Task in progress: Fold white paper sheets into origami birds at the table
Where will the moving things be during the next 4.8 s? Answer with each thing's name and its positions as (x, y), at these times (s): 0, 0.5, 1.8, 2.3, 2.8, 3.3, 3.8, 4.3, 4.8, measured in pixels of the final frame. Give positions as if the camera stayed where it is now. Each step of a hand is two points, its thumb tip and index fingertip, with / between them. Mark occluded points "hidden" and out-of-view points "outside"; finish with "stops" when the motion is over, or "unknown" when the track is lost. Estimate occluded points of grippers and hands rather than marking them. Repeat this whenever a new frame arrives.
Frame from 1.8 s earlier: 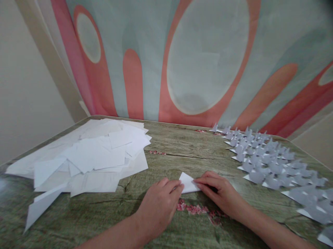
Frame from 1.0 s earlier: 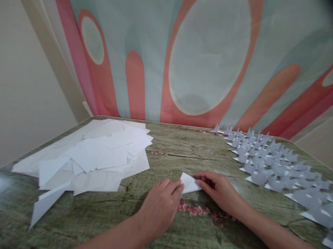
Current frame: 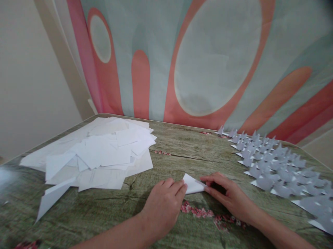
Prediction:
small folded white paper: (191, 185) (191, 185) (191, 184) (190, 184) (188, 182) (188, 183) (193, 174) (195, 169) (196, 170)
left hand: (182, 199)/(188, 188) (182, 199)/(187, 188) (184, 198)/(187, 188) (186, 199)/(187, 189) (190, 205)/(187, 189) (193, 208)/(186, 191) (194, 197)/(190, 178) (195, 192)/(196, 177) (196, 194)/(194, 179)
right hand: (206, 189)/(200, 182) (206, 188)/(198, 186) (203, 184)/(199, 182) (204, 187)/(198, 183) (196, 206)/(190, 192) (195, 210)/(189, 192) (200, 198)/(195, 180) (200, 193)/(196, 176) (203, 192)/(201, 176)

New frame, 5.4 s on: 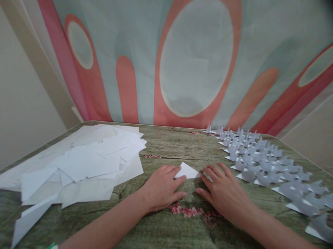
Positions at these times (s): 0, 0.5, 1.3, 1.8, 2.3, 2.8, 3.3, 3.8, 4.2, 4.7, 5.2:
left hand: (186, 196)/(186, 179) (188, 195)/(189, 178) (177, 198)/(173, 184) (177, 195)/(172, 186) (178, 180)/(177, 167) (174, 177)/(178, 166) (172, 174)/(175, 164) (167, 169)/(173, 168) (169, 169)/(174, 164) (175, 172)/(178, 167) (175, 171)/(178, 168)
right hand: (198, 187)/(200, 178) (198, 187)/(190, 177) (205, 183)/(199, 176) (208, 180)/(204, 179) (199, 172)/(195, 164) (187, 176)/(186, 161) (189, 172)/(188, 176) (191, 175)/(184, 173) (192, 173)/(185, 172) (192, 176)/(188, 181) (192, 173)/(193, 182)

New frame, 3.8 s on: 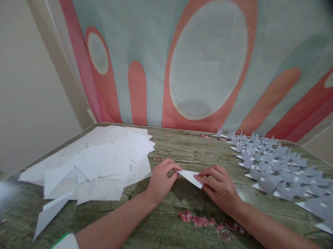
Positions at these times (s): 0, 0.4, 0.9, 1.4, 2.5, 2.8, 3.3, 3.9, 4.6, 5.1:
left hand: (176, 172)/(183, 172) (179, 173)/(184, 168) (185, 176)/(188, 171) (185, 175)/(188, 172) (185, 176)/(189, 170) (196, 194)/(195, 171) (189, 188)/(193, 189) (184, 187)/(187, 187) (181, 182)/(185, 182) (184, 176)/(184, 178)
right hand: (202, 180)/(194, 178) (203, 178)/(196, 176) (203, 182)/(199, 186) (203, 178)/(204, 188) (200, 180)/(200, 183) (199, 180)/(198, 173) (202, 174)/(197, 165) (205, 176)/(197, 174) (203, 182)/(195, 182) (201, 173)/(200, 179)

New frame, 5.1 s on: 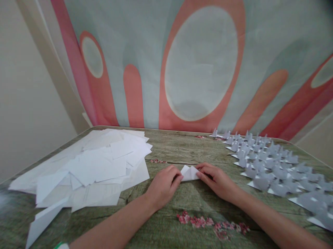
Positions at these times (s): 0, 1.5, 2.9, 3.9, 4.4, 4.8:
left hand: (182, 178)/(181, 180) (193, 197)/(195, 177) (182, 179)/(188, 175) (183, 179)/(187, 175) (188, 188)/(192, 174) (188, 189)/(192, 174)
right hand: (198, 174)/(197, 180) (197, 171)/(196, 171) (195, 180)/(187, 174) stops

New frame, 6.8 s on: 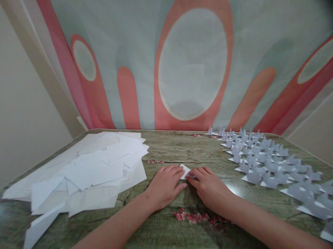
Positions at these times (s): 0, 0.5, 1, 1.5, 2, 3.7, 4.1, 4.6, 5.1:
left hand: (186, 186)/(188, 173) (186, 186)/(187, 173) (186, 186)/(187, 173) (189, 191)/(190, 180) (188, 191)/(186, 182) (192, 228)/(197, 205) (179, 188)/(177, 162) (181, 189)/(182, 165) (180, 186)/(185, 183)
right hand: (193, 185)/(186, 180) (204, 182)/(200, 183) (197, 181)/(192, 179) (195, 184)/(192, 179) (195, 183)/(192, 179) (190, 180)/(188, 170) (189, 182)/(187, 168) (195, 179)/(190, 181) (197, 183)/(190, 182)

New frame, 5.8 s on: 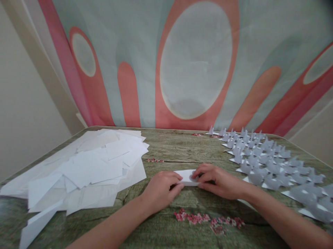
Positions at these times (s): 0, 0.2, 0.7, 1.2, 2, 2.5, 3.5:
left hand: (183, 186)/(184, 187) (181, 177)/(177, 188) (181, 176)/(179, 163) unknown
right hand: (201, 187)/(198, 191) (197, 175)/(196, 181) (194, 170)/(195, 175) (194, 171)/(196, 175) (194, 174)/(192, 173) (194, 177)/(192, 175) (195, 177)/(193, 174)

